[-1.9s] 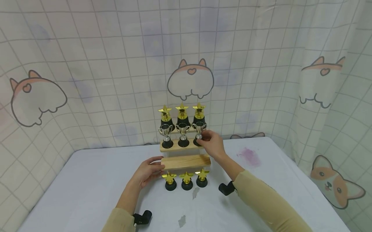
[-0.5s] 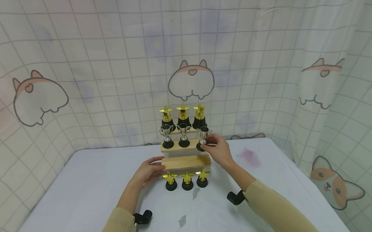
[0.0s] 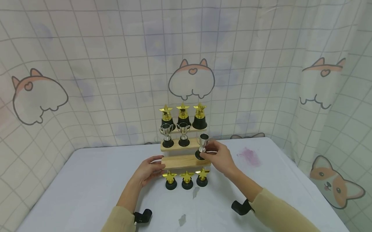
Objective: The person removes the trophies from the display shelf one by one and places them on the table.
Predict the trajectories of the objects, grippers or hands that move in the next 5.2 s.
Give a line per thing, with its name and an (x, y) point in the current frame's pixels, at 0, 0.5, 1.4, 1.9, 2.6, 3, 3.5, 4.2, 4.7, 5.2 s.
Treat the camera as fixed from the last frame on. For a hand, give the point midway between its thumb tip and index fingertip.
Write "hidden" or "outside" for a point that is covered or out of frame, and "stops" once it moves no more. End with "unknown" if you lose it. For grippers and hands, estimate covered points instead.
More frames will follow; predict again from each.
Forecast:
small silver cup trophy: (202, 147) (197, 157) (188, 176) (182, 187) (175, 192) (172, 193) (170, 192) (169, 189) stops
right hand: (201, 149) (196, 159) (187, 178) (181, 187) (176, 192) (173, 192) (170, 192) (170, 188) (175, 190) (182, 187)

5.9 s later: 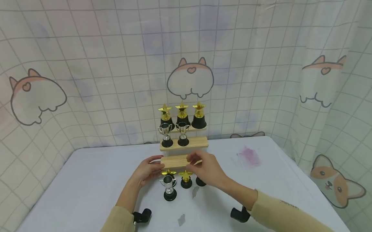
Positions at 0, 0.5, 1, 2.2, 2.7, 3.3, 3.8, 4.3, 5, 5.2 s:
small silver cup trophy: (183, 134) (183, 134) (183, 134) (183, 134) (183, 135) (184, 137) (186, 144) (189, 151) (190, 168) (191, 173)
right hand: (187, 162) (188, 147) (186, 138) (182, 136) (182, 137) (183, 139) (185, 146) (188, 153) (190, 170) (190, 175)

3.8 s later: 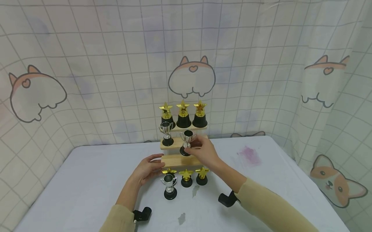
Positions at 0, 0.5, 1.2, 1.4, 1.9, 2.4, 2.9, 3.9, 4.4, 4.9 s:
small silver cup trophy: (187, 143) (190, 150) (191, 167) (192, 172) (192, 180) (190, 184) (188, 187) stops
right hand: (186, 145) (189, 152) (191, 169) (191, 174) (191, 181) (189, 184) (187, 188) (192, 183) (197, 172) (193, 153)

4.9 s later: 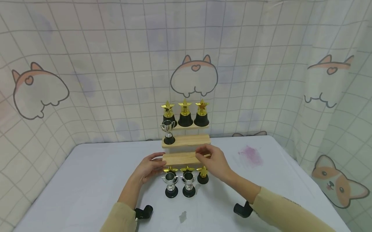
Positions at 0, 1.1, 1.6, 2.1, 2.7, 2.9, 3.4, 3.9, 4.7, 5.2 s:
small silver cup trophy: (169, 132) (169, 132) (168, 133) (168, 134) (170, 135) (171, 135) (177, 136) (186, 141) (199, 151) (206, 159)
right hand: (195, 152) (175, 137) (170, 134) (169, 136) (169, 137) (171, 138) (177, 139) (185, 144) (198, 154) (204, 162)

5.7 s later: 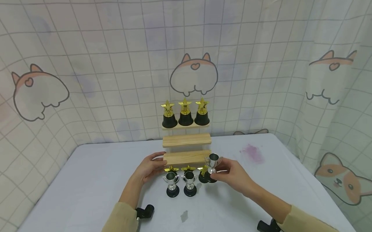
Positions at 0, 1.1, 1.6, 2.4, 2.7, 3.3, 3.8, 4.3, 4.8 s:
small silver cup trophy: (212, 168) (207, 184) stops
right hand: (210, 170) (206, 184) (205, 183) (216, 170) (215, 158) (212, 136) (206, 121) (203, 113) (202, 112)

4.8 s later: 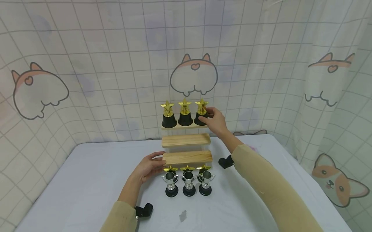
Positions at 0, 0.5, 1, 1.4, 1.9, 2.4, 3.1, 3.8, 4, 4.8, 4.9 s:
gold star trophy with tall black base: (201, 113) (203, 113) (206, 115) (205, 120) (208, 130) (209, 142) (205, 159) (197, 173) (194, 179) (181, 200) (180, 201)
right hand: (201, 113) (203, 113) (205, 116) (206, 121) (208, 130) (209, 142) (204, 157) (197, 170) (193, 176) (181, 194) (180, 195)

